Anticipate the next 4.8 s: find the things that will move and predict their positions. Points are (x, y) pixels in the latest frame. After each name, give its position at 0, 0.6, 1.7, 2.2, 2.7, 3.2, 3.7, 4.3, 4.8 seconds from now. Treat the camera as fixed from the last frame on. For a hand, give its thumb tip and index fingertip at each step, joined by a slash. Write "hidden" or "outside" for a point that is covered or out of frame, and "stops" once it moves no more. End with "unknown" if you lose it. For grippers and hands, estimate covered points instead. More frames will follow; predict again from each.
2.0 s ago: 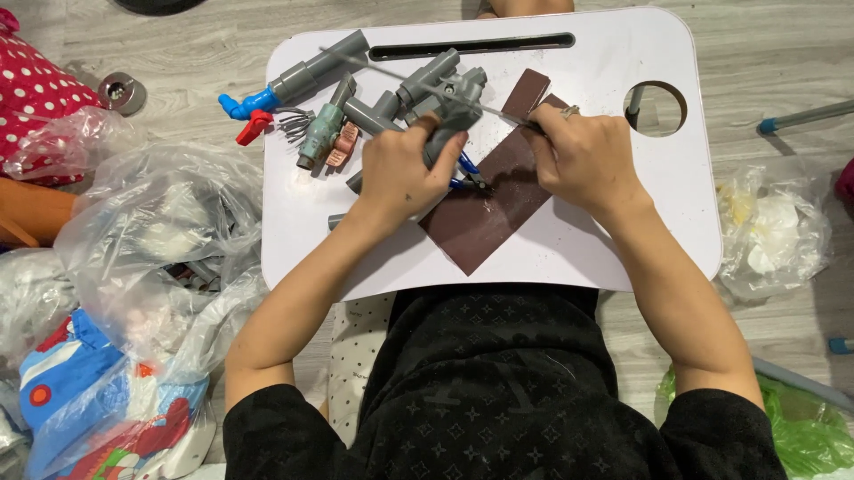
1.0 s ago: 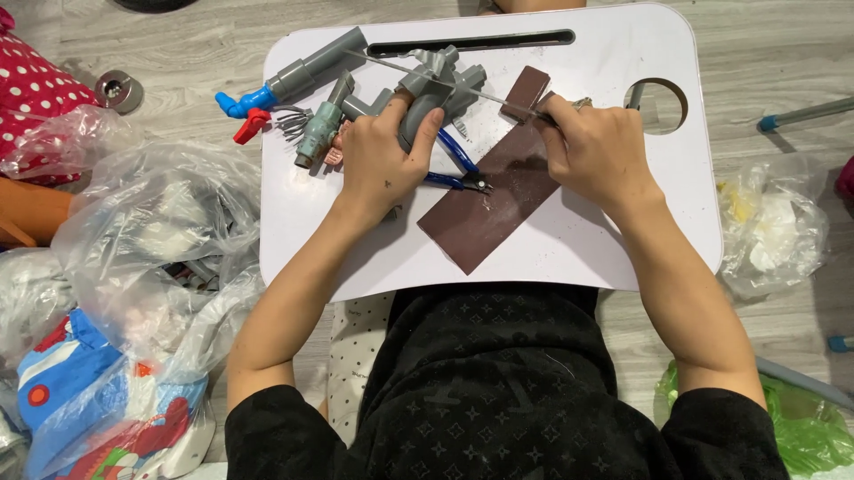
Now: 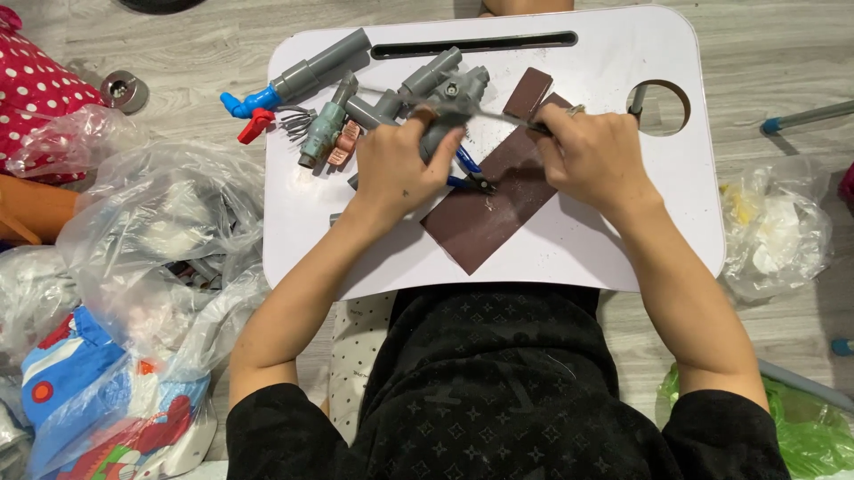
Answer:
grey PVC pipe piece: (442, 129) (425, 116) (455, 141) (452, 137) (452, 137) (435, 119) (452, 134) (458, 134) (450, 128)
long thin metal file: (451, 105) (447, 90) (434, 111) (453, 109) (443, 104) (457, 90) (451, 96) (445, 98) (453, 95)
left hand: (462, 131)/(434, 123) (452, 115)/(428, 114) (478, 141)/(448, 136) (469, 144)/(440, 135) (467, 148)/(444, 131) (457, 118)/(427, 107) (470, 143)/(444, 123) (469, 142)/(445, 124) (469, 134)/(442, 122)
right hand: (543, 135)/(549, 131) (550, 130)/(554, 127) (540, 137)/(547, 135) (546, 133)/(551, 128) (537, 137)/(547, 134) (538, 126)/(538, 118) (530, 128)/(534, 128) (524, 123)/(521, 118) (531, 117)/(530, 116)

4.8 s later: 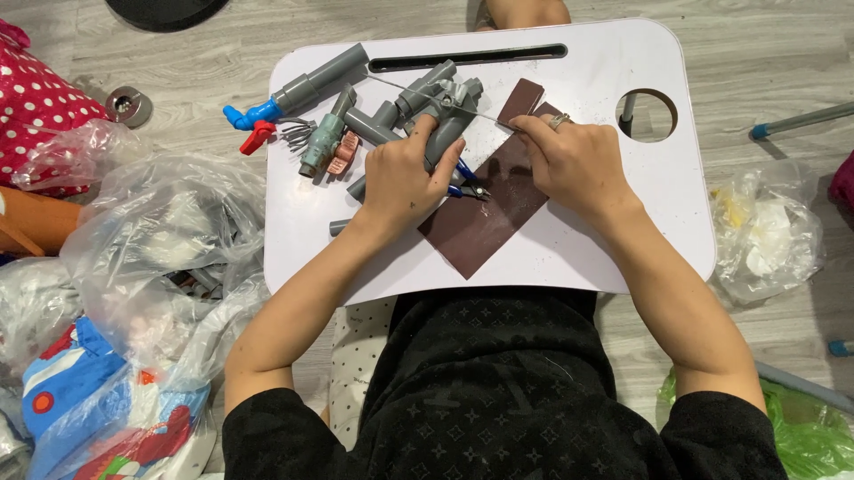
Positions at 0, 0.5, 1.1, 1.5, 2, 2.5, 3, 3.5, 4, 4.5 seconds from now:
grey PVC pipe piece: (444, 136) (451, 139) (447, 135) (453, 140) (454, 141) (466, 152) (427, 129) (439, 131) (425, 128) (424, 130)
left hand: (463, 141)/(436, 131) (464, 147)/(439, 134) (465, 144)/(435, 128) (463, 149)/(440, 136) (463, 149)/(441, 140) (475, 162)/(455, 145) (446, 129)/(419, 122) (456, 141)/(433, 124) (443, 132)/(417, 117) (439, 134)/(414, 121)
right hand: (523, 125)/(522, 125) (522, 130)/(521, 129) (524, 126)/(522, 127) (524, 133)/(524, 135) (526, 134)/(525, 136) (522, 135)/(523, 143) (531, 128)/(535, 137) stops

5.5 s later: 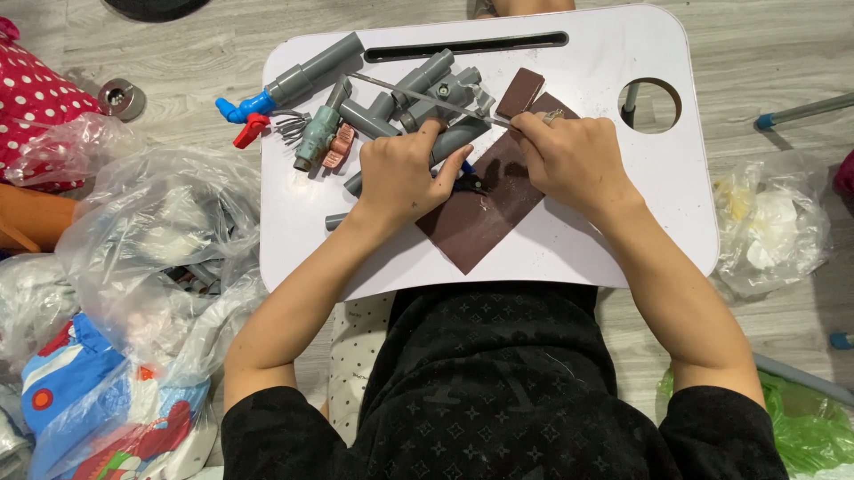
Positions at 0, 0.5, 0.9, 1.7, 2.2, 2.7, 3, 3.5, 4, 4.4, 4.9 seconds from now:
grey PVC pipe piece: (451, 140) (450, 144) (446, 135) (440, 129) (434, 124) (445, 132) (442, 129) stops
left hand: (463, 148)/(438, 133) (471, 151)/(460, 150) (471, 140)/(446, 138) (451, 128)/(430, 66) (450, 123)/(420, 60) (455, 136)/(438, 70) (452, 131)/(433, 68) (449, 128)/(433, 68) (444, 123)/(422, 65) (444, 129)/(423, 65) (451, 138)/(431, 102)

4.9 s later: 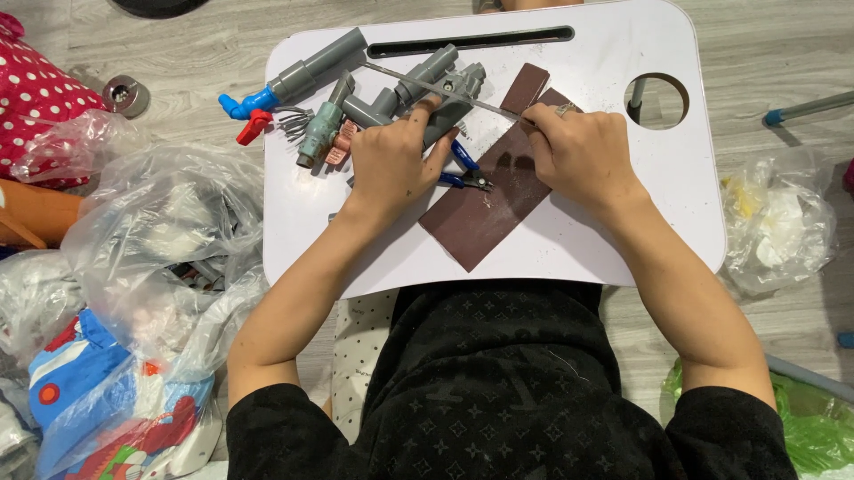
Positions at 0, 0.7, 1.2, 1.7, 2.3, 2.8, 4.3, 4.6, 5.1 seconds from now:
grey PVC pipe piece: (440, 123) (434, 123) (431, 121) (431, 121) (439, 124) (407, 103) (446, 128) stops
long thin metal file: (448, 95) (446, 95) (443, 95) (447, 94) (448, 92) (448, 77) (448, 95) stops
left hand: (454, 136)/(434, 101) (444, 134)/(423, 108) (443, 126)/(421, 106) (445, 126)/(421, 109) (452, 129)/(428, 112) (417, 100)/(397, 89) (451, 142)/(434, 117) stops

